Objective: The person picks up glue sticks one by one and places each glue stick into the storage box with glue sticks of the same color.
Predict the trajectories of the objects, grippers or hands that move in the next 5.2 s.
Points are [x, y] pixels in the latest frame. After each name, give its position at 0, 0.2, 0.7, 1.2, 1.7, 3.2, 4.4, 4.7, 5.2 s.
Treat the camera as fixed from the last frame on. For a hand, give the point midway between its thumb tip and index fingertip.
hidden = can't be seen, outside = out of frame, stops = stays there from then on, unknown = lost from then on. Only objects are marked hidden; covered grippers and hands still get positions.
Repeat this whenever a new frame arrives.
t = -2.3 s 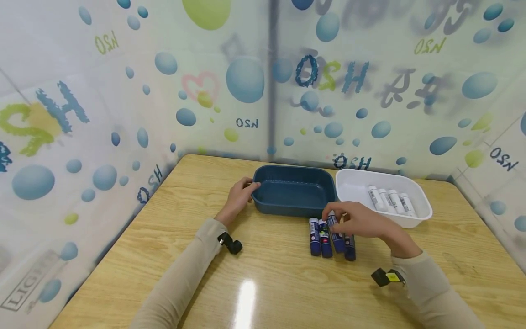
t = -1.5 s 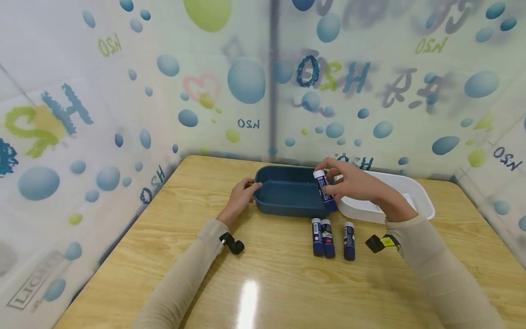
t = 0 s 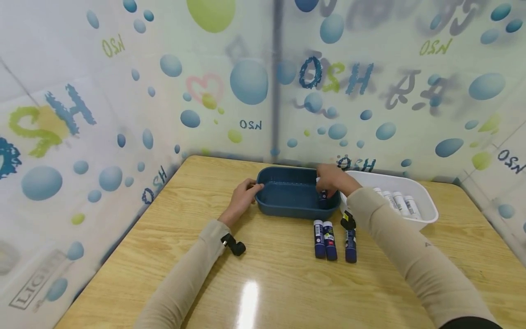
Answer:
right hand: [315, 185] [317, 188] [315, 189] [314, 187] [318, 189] [338, 223] [339, 234] stops

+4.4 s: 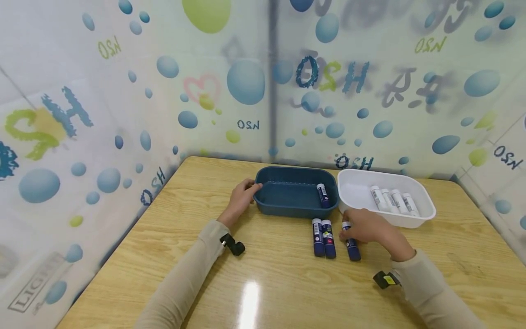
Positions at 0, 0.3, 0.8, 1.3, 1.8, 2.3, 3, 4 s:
blue glue stick with white end: [351, 241] [351, 241] [350, 238] [347, 234] [339, 230] [336, 229] [331, 227] [307, 184]
right hand: [337, 232] [337, 233] [334, 230] [332, 226] [325, 222] [322, 220] [317, 218] [295, 175]

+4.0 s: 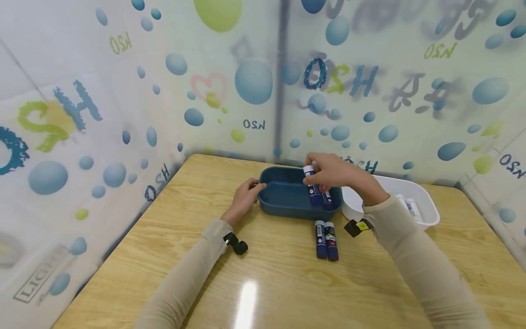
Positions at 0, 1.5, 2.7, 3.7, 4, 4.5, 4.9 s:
blue glue stick with white end: [313, 186] [315, 181] [318, 196] stops
right hand: [300, 176] [307, 176] [311, 192] [310, 191] [311, 189] [320, 192] [325, 212]

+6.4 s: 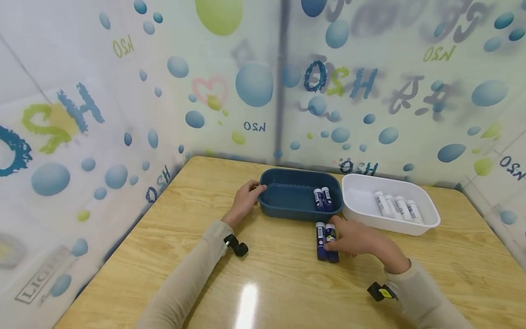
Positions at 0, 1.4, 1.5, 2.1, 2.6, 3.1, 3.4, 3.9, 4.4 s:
blue glue stick with colorful label: [332, 243] [338, 245] [338, 245] [337, 243] [335, 241] [333, 239] [332, 230] [325, 209] [322, 189]
right hand: [322, 235] [327, 240] [327, 240] [325, 239] [323, 237] [322, 233] [320, 223] [317, 203] [313, 184]

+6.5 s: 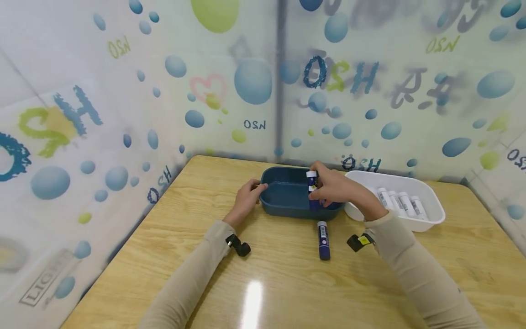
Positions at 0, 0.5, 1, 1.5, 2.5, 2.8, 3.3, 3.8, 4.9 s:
right hand: [304, 185] [300, 185] [300, 188] [299, 194] [303, 195] [306, 195] [313, 180] [321, 187] [325, 221]

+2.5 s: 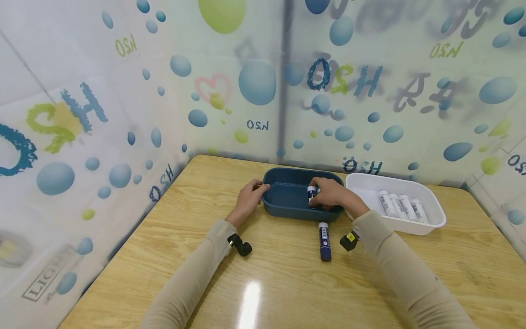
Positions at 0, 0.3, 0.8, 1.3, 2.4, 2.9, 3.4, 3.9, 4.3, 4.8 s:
right hand: [305, 196] [308, 196] [315, 182] [324, 188] [327, 222] [325, 229] [322, 231] [319, 233] stops

